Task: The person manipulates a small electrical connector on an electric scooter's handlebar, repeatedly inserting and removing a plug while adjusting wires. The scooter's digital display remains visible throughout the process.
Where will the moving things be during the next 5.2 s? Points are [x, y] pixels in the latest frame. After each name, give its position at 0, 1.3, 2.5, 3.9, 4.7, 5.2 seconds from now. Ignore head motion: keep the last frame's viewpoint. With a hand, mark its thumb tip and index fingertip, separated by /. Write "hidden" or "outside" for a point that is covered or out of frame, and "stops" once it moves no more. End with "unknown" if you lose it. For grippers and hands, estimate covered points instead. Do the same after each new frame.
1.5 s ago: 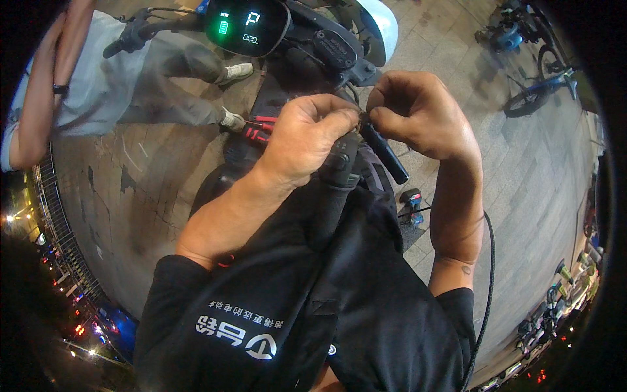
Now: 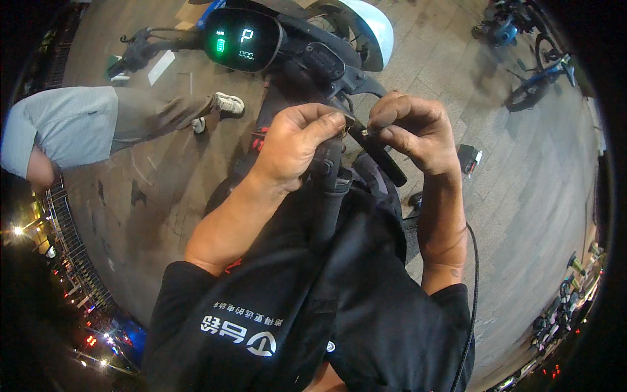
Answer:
small black connector plug: [367, 132] [383, 138] [342, 168] [311, 176] hidden hidden
thin wire end with metal terminals: [349, 121] [356, 133] [337, 164] [308, 173] hidden hidden
black throttle grip with switch housing: [327, 194] [334, 203] [317, 237] [286, 244] [316, 247] [303, 254]
left hand: [335, 116]/[346, 120] [341, 127]/[352, 130] [329, 158]/[335, 162] [303, 178]/[309, 168] [318, 181]/[323, 174] [307, 179]/[312, 180]
right hand: [380, 134]/[377, 123] [390, 135]/[381, 127] [354, 166]/[353, 159] [319, 178]/[316, 171] [341, 187]/[336, 178] [333, 184]/[328, 175]

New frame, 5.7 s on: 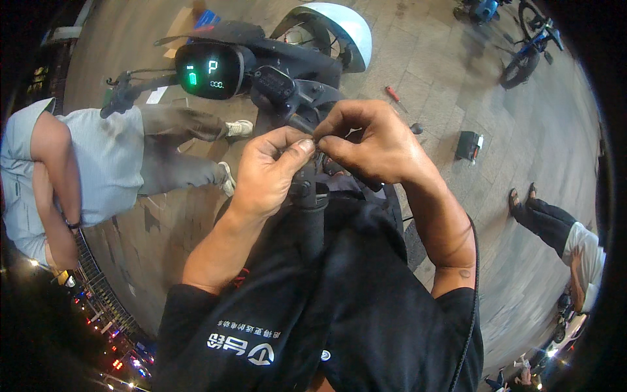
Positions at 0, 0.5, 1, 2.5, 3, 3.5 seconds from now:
small black connector plug: hidden [325, 146] [326, 140] stops
left hand: [309, 143]/[315, 148] [313, 142]/[319, 147] [316, 139]/[323, 142] [324, 140]/[329, 138] [321, 141]/[324, 137] [320, 143]/[322, 134]
right hand: [326, 144]/[323, 137] [335, 146]/[329, 139] [335, 140]/[330, 134] [340, 136]/[334, 130] [338, 138]/[330, 126] [337, 138]/[327, 127]

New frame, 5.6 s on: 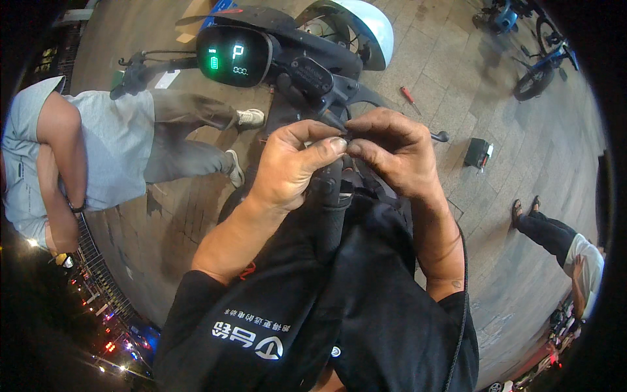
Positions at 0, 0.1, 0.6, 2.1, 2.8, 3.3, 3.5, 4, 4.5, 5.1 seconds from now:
small black connector plug: [349, 138] [350, 139] [356, 135] [359, 137] [359, 135] [360, 138] [359, 138] [363, 142] [406, 132] [406, 129]
left hand: [336, 144]/[340, 136] [339, 145]/[343, 137] [343, 142]/[346, 135] [344, 142]/[351, 139] stops
right hand: [353, 147]/[349, 127] [355, 147]/[350, 127] [361, 147]/[364, 136] [361, 149]/[369, 142] [361, 149]/[367, 143] [362, 153]/[367, 147] [362, 152]/[368, 146] [369, 143]/[377, 117] [414, 135]/[405, 101] [415, 134]/[402, 106]

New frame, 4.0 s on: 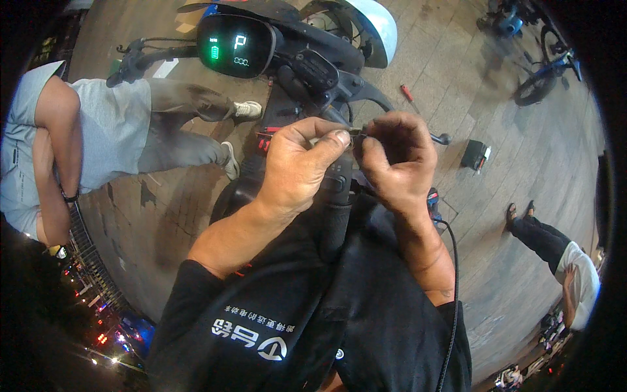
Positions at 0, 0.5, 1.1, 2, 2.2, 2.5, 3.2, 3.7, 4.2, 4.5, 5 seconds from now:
small black connector plug: [361, 137] [405, 129] [406, 127] [359, 137] [360, 135] [359, 133] [359, 135] [357, 136] [353, 143] [351, 147] [347, 153]
thin wire end with metal terminals: [351, 133] [349, 135] [350, 133] [350, 132] [351, 131] [351, 130] [351, 133] [350, 135] [348, 142] [346, 147] [344, 155]
black throttle grip with switch housing: [335, 206] [335, 208] [334, 208] [331, 210] [331, 208] [333, 206] [333, 207] [332, 207] [334, 208] [344, 223] [375, 218]
left hand: [343, 136]/[350, 134] [339, 135]/[345, 137] [339, 134]/[347, 135] [343, 135]/[349, 134] [342, 132]/[350, 133] [343, 134]/[350, 132] [345, 138]/[351, 135] [343, 139]/[348, 136] [311, 148]/[313, 135] [310, 160]/[308, 150] [341, 160]/[342, 158]
right hand: [367, 139]/[376, 113] [414, 133]/[406, 98] [414, 131]/[402, 103] [362, 143]/[364, 123] [362, 143]/[362, 121] [362, 141]/[360, 121] [361, 144]/[366, 140] [358, 146]/[363, 143] [345, 149]/[350, 144] [345, 155]/[348, 147] [351, 162]/[347, 145]

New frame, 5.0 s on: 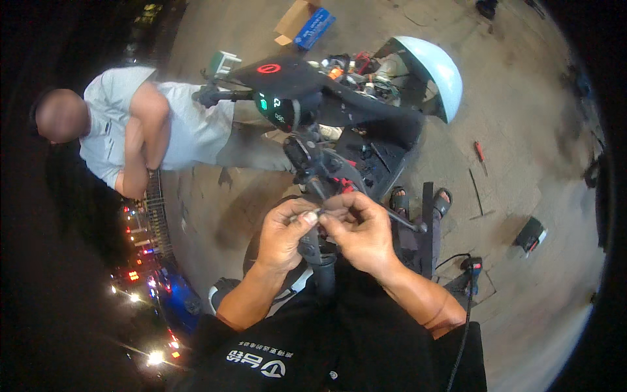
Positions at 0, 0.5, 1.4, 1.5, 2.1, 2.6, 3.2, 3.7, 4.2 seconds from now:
black throttle grip with switch housing: [321, 265] [320, 261] [319, 266] [320, 263] [311, 258] [309, 259] [310, 257] [315, 255] [317, 257]
right hand: [322, 218]/[326, 204] [317, 221]/[321, 212] [311, 226]/[316, 217] [319, 219]/[322, 215] [333, 214]/[337, 210] [331, 217]/[337, 214] [329, 216]/[335, 213] [328, 215]/[334, 211] [323, 214]/[331, 214]

